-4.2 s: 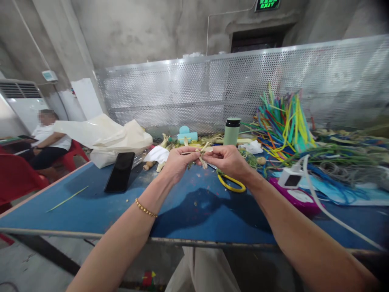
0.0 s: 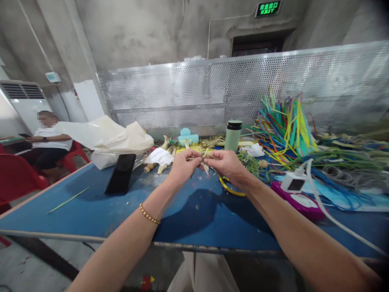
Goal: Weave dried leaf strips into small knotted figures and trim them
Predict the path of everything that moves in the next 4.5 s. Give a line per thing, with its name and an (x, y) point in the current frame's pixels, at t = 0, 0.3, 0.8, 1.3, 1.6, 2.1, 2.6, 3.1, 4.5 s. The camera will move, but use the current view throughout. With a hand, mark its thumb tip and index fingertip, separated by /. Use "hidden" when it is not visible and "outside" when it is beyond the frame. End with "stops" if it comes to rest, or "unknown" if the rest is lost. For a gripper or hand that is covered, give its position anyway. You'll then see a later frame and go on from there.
left hand: (204, 159)/(202, 160) (204, 160)/(202, 160) (205, 159)/(204, 159) (206, 158)/(204, 159) (206, 159)/(204, 158) (201, 153)/(198, 152) (199, 158)/(199, 158) (207, 160)/(203, 163) (204, 166)/(205, 171)

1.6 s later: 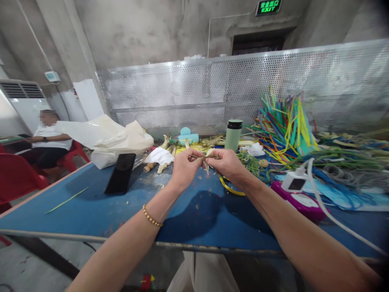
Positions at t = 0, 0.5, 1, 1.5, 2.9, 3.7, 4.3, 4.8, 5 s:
left hand: (206, 158)/(204, 158) (201, 152)/(198, 152) (200, 158)/(199, 158) (207, 159)/(203, 162) (205, 166)/(206, 170) (206, 161)/(203, 159) (201, 163)/(204, 155) (201, 161)/(201, 157) (203, 160)/(203, 158)
right hand: (205, 162)/(206, 165) (203, 160)/(203, 164) (207, 159)/(202, 162) (203, 156)/(206, 162) (204, 154)/(208, 165) (206, 158)/(205, 161) stops

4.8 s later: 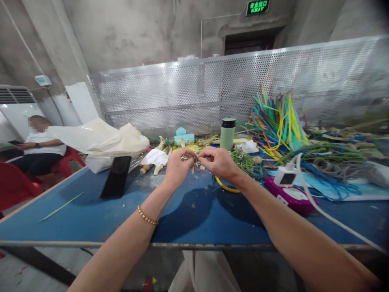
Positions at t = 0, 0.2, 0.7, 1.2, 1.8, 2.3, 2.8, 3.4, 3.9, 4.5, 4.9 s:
left hand: (195, 160)/(196, 157) (197, 160)/(197, 157) (198, 159)/(197, 158) (196, 154)/(196, 154) (185, 154)/(186, 155) (193, 154)/(191, 159) (193, 150)/(191, 153) (193, 152)/(188, 157) (193, 151)/(191, 155) (195, 158)/(195, 157) (195, 162)/(198, 162)
right hand: (200, 160)/(198, 163) (200, 159)/(195, 160) (204, 157)/(199, 153) (202, 157)/(202, 160) (204, 154)/(205, 158) (201, 154)/(205, 158) (206, 153)/(208, 157) (206, 153)/(210, 157) (200, 155)/(204, 159) (197, 162)/(205, 167) (198, 158)/(202, 165)

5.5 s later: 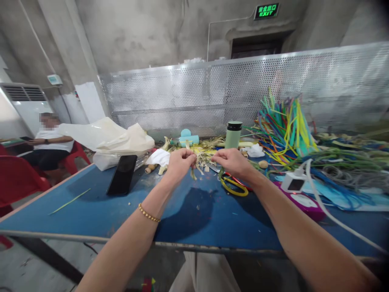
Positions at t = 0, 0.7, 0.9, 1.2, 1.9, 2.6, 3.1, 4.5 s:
small woven dried leaf figure: (194, 166) (199, 168) (200, 168) (200, 168) (202, 163) (199, 167) stops
left hand: (196, 156)/(195, 159) (202, 160)/(199, 159) (203, 161)/(199, 158) (202, 164)/(199, 156) (199, 160)/(204, 159) (199, 159)/(197, 164) (198, 163)/(200, 165) (198, 166)/(198, 167)
right hand: (212, 159)/(216, 165) (200, 163)/(201, 165) (203, 160)/(205, 163) (203, 159)/(206, 163) (203, 162)/(207, 165) (202, 160)/(203, 161) (205, 163)/(204, 165) (200, 161)/(204, 165)

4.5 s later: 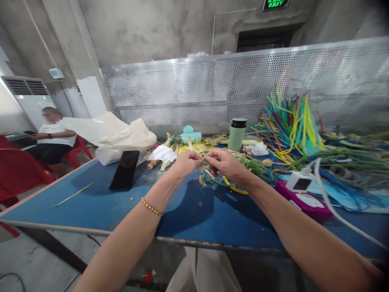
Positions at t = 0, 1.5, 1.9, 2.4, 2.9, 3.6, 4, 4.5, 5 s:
thin green fiber strand: (214, 180) (217, 172) (220, 170) (221, 171) (217, 178) (219, 178) (221, 181) (217, 189) (218, 189)
left hand: (202, 163)/(202, 164) (201, 166)/(199, 162) (200, 166)/(198, 163) (198, 165)/(198, 163) (207, 161)/(202, 165) (210, 170)/(205, 170) (208, 166)/(207, 168) (206, 165)/(206, 167) (210, 163)/(205, 162)
right hand: (204, 158)/(208, 162) (210, 154)/(215, 156) (217, 151)/(223, 153) (218, 152)/(222, 154) (213, 161)/(215, 165) (209, 160)/(216, 167) (212, 150)/(209, 159) (211, 157)/(205, 160) (211, 161)/(206, 163)

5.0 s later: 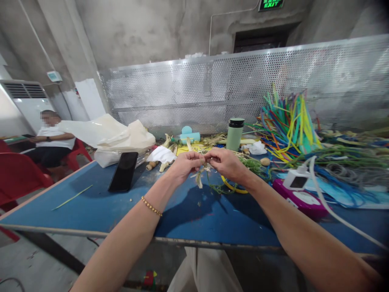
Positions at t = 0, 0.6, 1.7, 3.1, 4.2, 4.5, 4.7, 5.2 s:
small woven dried leaf figure: (201, 169) (200, 169) (202, 169) (207, 162) (207, 160) (205, 161) (205, 162) (214, 162)
thin green fiber strand: (216, 188) (216, 187) (216, 188) (217, 187) (214, 181) (213, 178) (215, 178) (217, 181)
left hand: (207, 163)/(203, 162) (207, 165)/(201, 164) (203, 167)/(204, 160) (201, 161)/(207, 159) (200, 155)/(202, 157) (196, 153)/(198, 155) (200, 154)/(199, 158) (207, 159)/(206, 162)
right hand: (208, 161)/(204, 163) (209, 160)/(208, 163) (206, 162)/(204, 161) (207, 163)/(206, 161) (210, 165)/(211, 165) (210, 166)/(214, 167) (214, 151)/(217, 154) (212, 150)/(218, 157)

